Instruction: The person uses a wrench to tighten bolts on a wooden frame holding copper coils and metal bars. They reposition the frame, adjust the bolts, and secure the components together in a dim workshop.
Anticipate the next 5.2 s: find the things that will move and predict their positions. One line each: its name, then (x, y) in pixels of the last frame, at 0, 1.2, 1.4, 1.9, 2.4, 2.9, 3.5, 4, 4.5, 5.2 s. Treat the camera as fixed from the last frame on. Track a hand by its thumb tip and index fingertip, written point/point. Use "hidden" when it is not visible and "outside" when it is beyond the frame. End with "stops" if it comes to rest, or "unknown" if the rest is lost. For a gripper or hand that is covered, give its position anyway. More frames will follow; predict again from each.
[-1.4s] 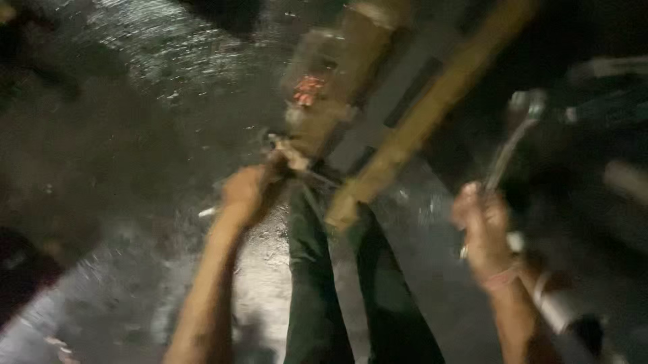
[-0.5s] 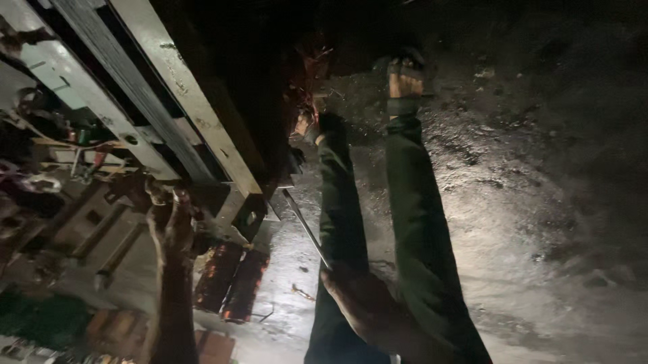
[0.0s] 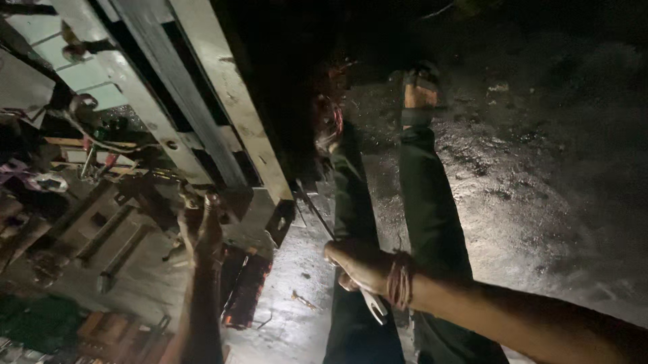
large silver open-end wrench: (339, 251) (342, 255) (339, 254) (358, 244) (342, 245) (356, 238) (367, 241) (356, 239) (372, 224) (350, 262)
left hand: (211, 196)/(213, 203) (220, 207)/(225, 205) (222, 203)/(230, 210) (222, 209)/(234, 210) (218, 208)/(237, 202) (237, 205)/(242, 203) (242, 205)/(245, 198) (246, 204)/(250, 200) (230, 212)/(236, 210) (230, 210)/(235, 209)
right hand: (325, 257)/(340, 273) (348, 271)/(355, 283) (335, 253)/(346, 275) (361, 242)/(365, 217) (338, 261)/(350, 252) (362, 256)/(366, 271) (379, 254)/(379, 243) (356, 253)/(362, 250) (391, 231)/(389, 219) (352, 268)/(358, 287)

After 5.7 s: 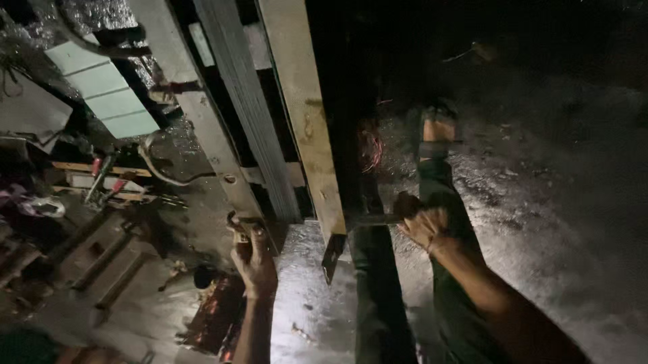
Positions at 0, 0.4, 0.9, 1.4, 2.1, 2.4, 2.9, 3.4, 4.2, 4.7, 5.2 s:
large silver open-end wrench: (385, 219) (391, 278) (384, 225) (386, 276) (387, 271) (410, 205) (389, 274) (390, 208) (382, 270) (412, 251) (400, 277)
left hand: (256, 235)/(255, 229) (256, 229)/(256, 222) (259, 225)/(266, 232) (262, 229)/(256, 219) (265, 226)/(268, 219) (261, 232)/(254, 227) (262, 230)/(260, 218) (262, 230)/(259, 218) (260, 231)/(259, 217) (256, 231)/(257, 223) (263, 231)/(257, 222)
right hand: (396, 214)/(406, 212) (405, 290)/(404, 297) (379, 225)/(387, 218) (396, 292)/(407, 306) (388, 281)/(390, 283) (416, 193)/(424, 186) (392, 277)/(385, 288) (391, 213)/(402, 195) (379, 283)/(383, 275) (431, 279)/(418, 265) (400, 270)/(407, 295)

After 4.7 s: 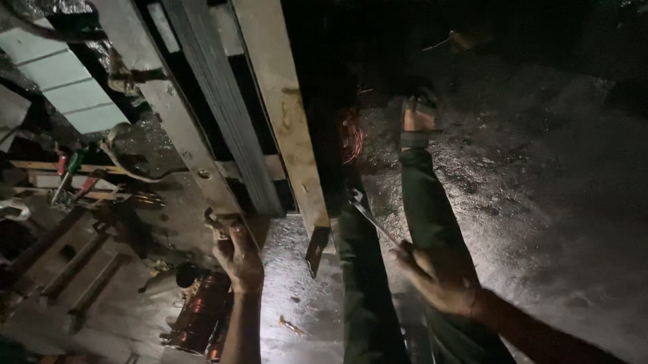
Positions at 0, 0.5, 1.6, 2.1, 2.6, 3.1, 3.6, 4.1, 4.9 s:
large silver open-end wrench: (393, 241) (381, 266) (419, 189) (415, 259) (335, 265) (351, 221) (342, 268) (328, 265) (391, 201)
left hand: (236, 227)/(237, 219) (244, 227)/(237, 218) (262, 218)/(263, 209) (248, 229)/(250, 222) (205, 243)/(195, 226) (199, 248)/(204, 248) (203, 252)/(210, 252) (201, 249)/(201, 239) (230, 239)/(229, 229)
right hand: (412, 267)/(399, 254) (381, 260)/(389, 283) (426, 195)/(438, 188) (420, 271)/(418, 276) (348, 268)/(358, 293) (349, 225)/(362, 226) (352, 273)/(354, 297) (341, 272)/(332, 285) (396, 217)/(392, 207)

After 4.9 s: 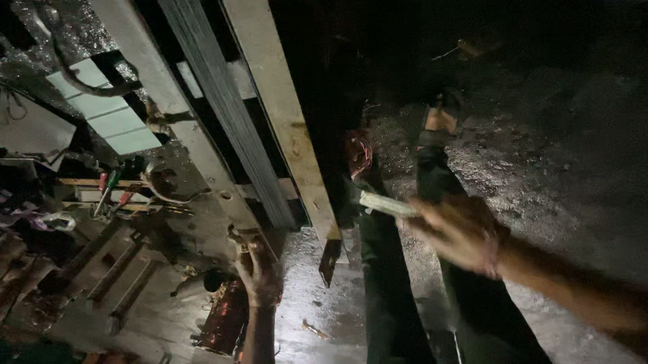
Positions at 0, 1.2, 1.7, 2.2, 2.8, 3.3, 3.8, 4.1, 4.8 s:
large silver open-end wrench: (403, 210) (357, 226) (366, 252) (464, 159) (424, 220) hidden hidden hidden hidden
left hand: (253, 248)/(252, 239) (237, 261)/(233, 250) (252, 253)/(248, 242) (270, 237)/(270, 224) (290, 210)/(289, 208) (306, 204)/(313, 186) (300, 212)/(303, 180) (298, 208)/(307, 193) (310, 202)/(317, 192)
right hand: (407, 227)/(405, 216) (375, 236)/(391, 228) (398, 296)/(385, 258) (475, 166)/(490, 163) (408, 195)/(407, 184) (420, 190)/(410, 174) (421, 198)/(405, 184) (416, 203)/(403, 184) (430, 197)/(430, 186)

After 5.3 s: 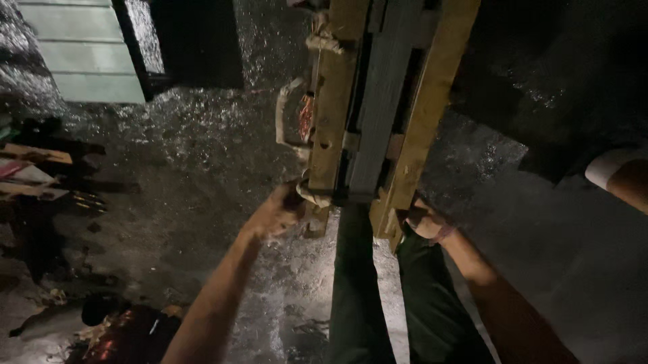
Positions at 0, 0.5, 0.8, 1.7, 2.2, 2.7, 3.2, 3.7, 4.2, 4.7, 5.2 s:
large silver open-end wrench: hidden hidden hidden hidden (371, 196) (369, 212) (459, 150) (456, 105) (567, 80) outside outside
small silver open-end wrench: hidden hidden (289, 181) (264, 210) (241, 192) (235, 215) (224, 205) (220, 219) (223, 229) (364, 101) outside
left hand: (302, 209)/(315, 182) (303, 200)/(316, 187) (284, 192)/(303, 188) (276, 202)/(287, 198) (256, 203)/(257, 190) (248, 220)/(254, 213) (233, 210)/(241, 216) (230, 217)/(226, 212) (229, 233)/(222, 225) (358, 217)/(344, 215) outside
right hand: (405, 212)/(400, 202) (403, 217)/(397, 206) (404, 220)/(398, 211) (407, 258)/(397, 204) (364, 224)/(358, 202) (356, 228)/(347, 212) (450, 160)/(441, 163) (453, 116)/(449, 120) (568, 110)/(557, 114) outside outside

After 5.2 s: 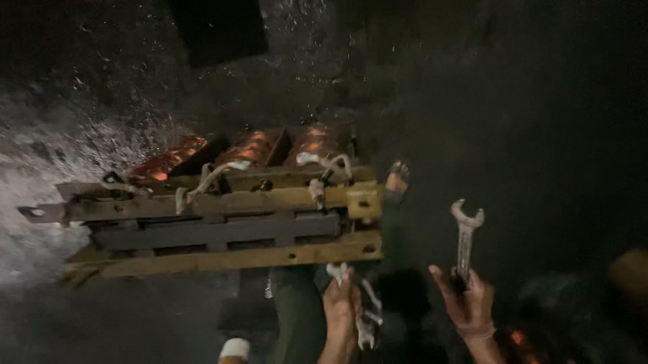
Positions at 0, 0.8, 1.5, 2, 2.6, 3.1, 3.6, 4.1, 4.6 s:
large silver open-end wrench: (464, 253) (308, 143) (447, 115) (470, 168) (445, 218) (435, 207) (448, 217) (457, 196) (456, 213)
small silver open-end wrench: (351, 306) (368, 289) (383, 271) hidden hidden hidden hidden hidden hidden
left hand: (345, 269)/(353, 283) (369, 285)/(381, 280) (375, 263)/(377, 248) (387, 295)/(377, 287) (384, 321)/(381, 320) (383, 291)/(386, 291) (386, 291)/(386, 287) (385, 296)/(387, 296) (392, 289)/(394, 293)
right hand: (432, 273)/(449, 274) (306, 177)/(334, 177) (458, 147)/(482, 152) (510, 165)/(497, 159) (478, 219)/(484, 207) (455, 190)/(452, 180) (475, 214)/(480, 217) (477, 195)/(458, 187) (482, 207)/(480, 193)

